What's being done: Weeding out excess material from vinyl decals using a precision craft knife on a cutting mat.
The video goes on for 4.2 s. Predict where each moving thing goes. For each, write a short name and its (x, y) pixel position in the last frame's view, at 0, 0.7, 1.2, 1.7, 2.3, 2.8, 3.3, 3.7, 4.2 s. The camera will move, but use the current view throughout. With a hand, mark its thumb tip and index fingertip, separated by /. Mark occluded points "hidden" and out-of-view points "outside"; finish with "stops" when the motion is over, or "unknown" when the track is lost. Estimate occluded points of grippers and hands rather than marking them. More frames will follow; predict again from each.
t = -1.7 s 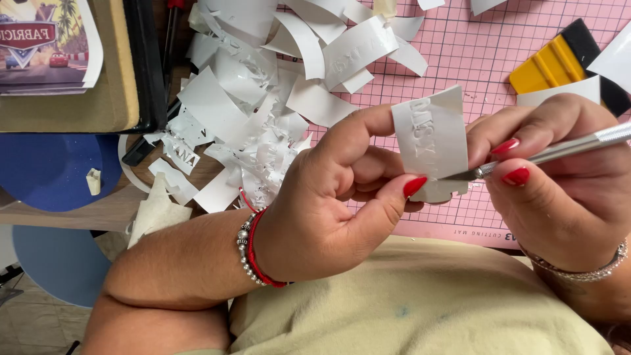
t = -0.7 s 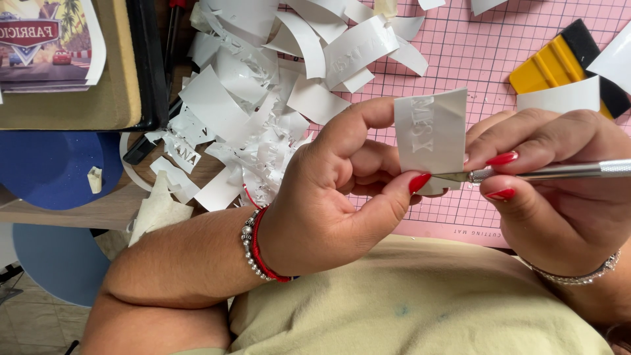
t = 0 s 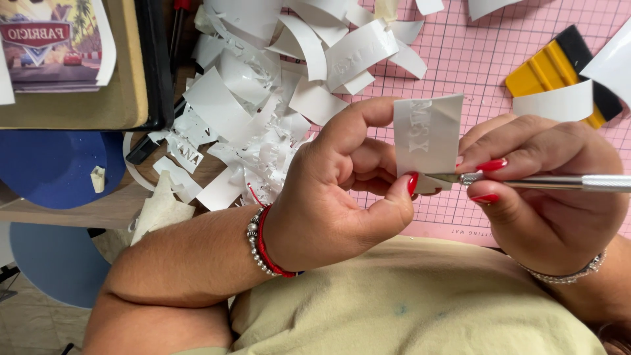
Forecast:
silver craft knife: (547, 182) (546, 181) (549, 177) (548, 178) (549, 156) (547, 147) (542, 139) stops
left hand: (415, 190)/(412, 119) (412, 182)/(418, 117) (413, 182)/(413, 118) (414, 184)/(415, 120) (407, 175)/(421, 113) (408, 172)/(426, 120) (410, 168)/(430, 135) (411, 168)/(434, 136) (413, 168)/(433, 141)
right hand: (477, 184)/(497, 170) (475, 184)/(500, 167) (487, 177)/(508, 163) (481, 180)/(502, 164) (494, 164)/(512, 149) (489, 162)/(503, 146) (489, 155)/(494, 142) stops

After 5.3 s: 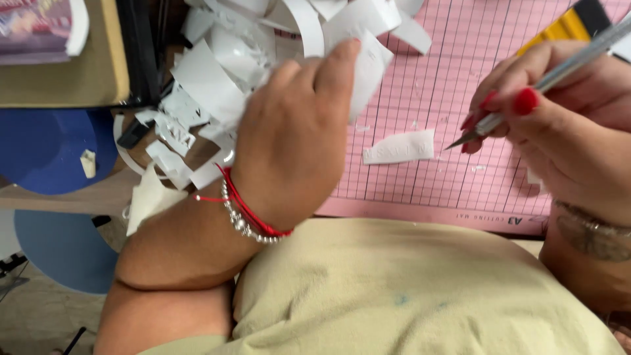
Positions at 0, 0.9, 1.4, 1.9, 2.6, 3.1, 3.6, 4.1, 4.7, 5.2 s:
silver craft knife: (544, 82) (454, 75) (445, 76) (431, 76) (423, 75) (433, 73) (541, 89) (530, 190) (493, 199) (494, 195)
large white lettered vinyl piece: (365, 71) (346, 83) stops
small white vinyl decal strip: (399, 147) (415, 152) (414, 151) (416, 150) (413, 148) (412, 146) (412, 145) (401, 144) stops
left hand: (326, 98)/(349, 43) (399, 159)/(410, 139) (397, 163)/(402, 157) (393, 165)/(401, 155) (399, 172)/(420, 156) (396, 170)/(421, 150) (390, 158)/(399, 148) (377, 174)/(390, 157) stops
right hand: (516, 101)/(495, 102) (427, 124)/(437, 88) (413, 119)/(431, 86) (411, 116)/(421, 99) (409, 115)/(409, 87) (415, 106)/(432, 94) (481, 81)/(531, 95) (454, 170)/(487, 169) (426, 179)/(457, 179) (426, 175)/(454, 177)

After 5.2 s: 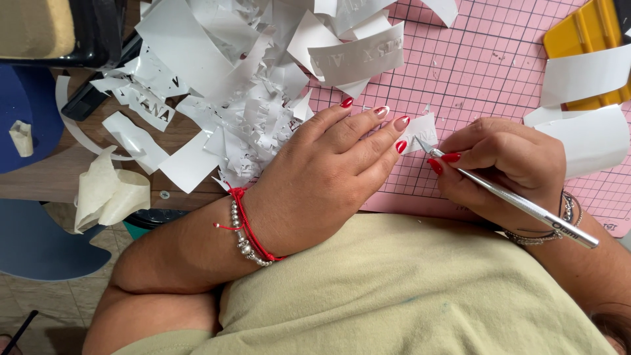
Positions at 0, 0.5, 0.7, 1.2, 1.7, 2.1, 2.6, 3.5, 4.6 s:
silver craft knife: (507, 193) (508, 197) (508, 195) (496, 187) (499, 185) (501, 186) (503, 186) (507, 185) (502, 193)
left hand: (384, 163)/(398, 148) (389, 161)/(399, 145) (386, 160)/(398, 145) (383, 159)/(396, 146) (382, 160)/(389, 161) (381, 162)/(392, 158) (381, 161)/(386, 164) (382, 163)/(389, 162) (393, 148)/(402, 149)

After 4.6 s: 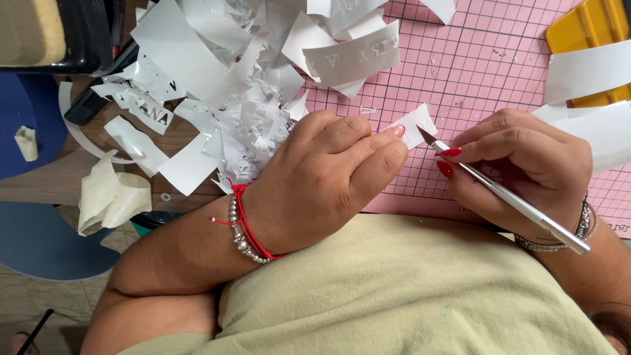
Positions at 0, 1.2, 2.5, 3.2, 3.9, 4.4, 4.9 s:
silver craft knife: (503, 192) (535, 164) (523, 157) (443, 164) (561, 130) (591, 110) (553, 135)
small white vinyl decal strip: (409, 128) (414, 129) (400, 141) (379, 150) (394, 160) (393, 152) (396, 151)
left hand: (388, 148)/(397, 148) (395, 207)/(401, 192) (388, 178)/(385, 131) (395, 174)/(366, 179) (365, 165)/(362, 176) (381, 172)/(364, 170) (371, 168)/(373, 168)
right hand: (443, 163)/(460, 160) (473, 182)/(506, 160) (466, 145)/(497, 163) (436, 150)/(434, 146) (513, 122)/(467, 124) (505, 119)/(540, 112) (448, 139)/(491, 139)

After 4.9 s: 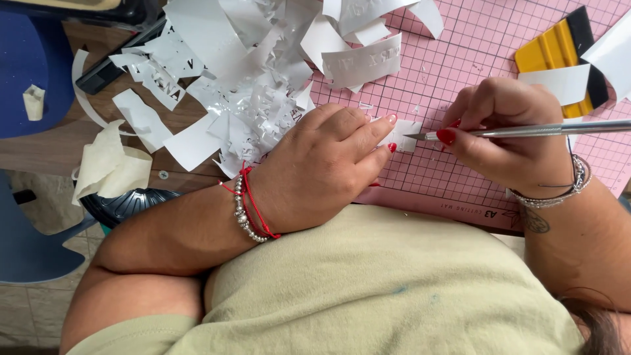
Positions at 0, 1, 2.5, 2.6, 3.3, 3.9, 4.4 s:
silver craft knife: (527, 130) (507, 142) (516, 139) (516, 139) (515, 140) (531, 142) (531, 142)
left hand: (373, 152)/(374, 154) (380, 150)/(368, 153) (382, 150)/(376, 151) (382, 151)/(379, 149) (387, 155)/(382, 148) (385, 168)/(390, 147) (383, 165)/(389, 147)
right hand: (440, 134)/(476, 134) (427, 138)/(465, 144) (430, 140)/(467, 140) (430, 140)/(467, 140) (432, 140)/(469, 142) (446, 137)/(478, 139) (445, 140)/(480, 143)

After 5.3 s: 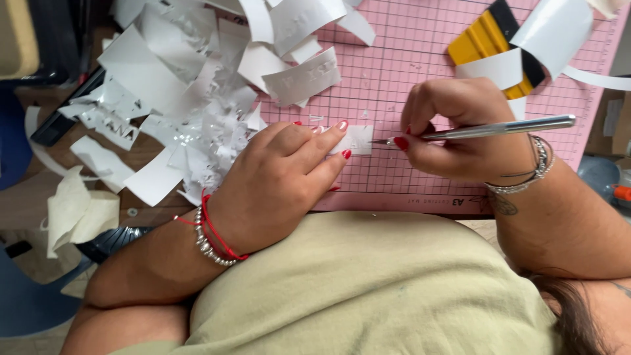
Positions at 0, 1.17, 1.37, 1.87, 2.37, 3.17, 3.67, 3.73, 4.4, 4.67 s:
silver craft knife: (473, 131) (459, 136) (454, 135) (452, 136) (452, 134) (449, 134) (450, 136) (449, 135) (455, 134) (462, 135)
left hand: (343, 177)/(343, 154) (338, 185)/(344, 148) (330, 164)/(342, 154) (329, 163)/(339, 152) (329, 163)/(341, 153) (336, 182)/(346, 142) (333, 171)/(349, 139) (333, 173)/(349, 139) (340, 184)/(351, 138) (340, 177)/(357, 140)
right hand: (394, 139)/(424, 138) (383, 148)/(409, 141) (378, 142)/(406, 140) (377, 139)/(407, 139) (377, 141)/(406, 137) (379, 145)/(404, 141) (379, 147)/(405, 144) (380, 146)/(406, 143) (386, 147)/(406, 144) (389, 147)/(406, 145)

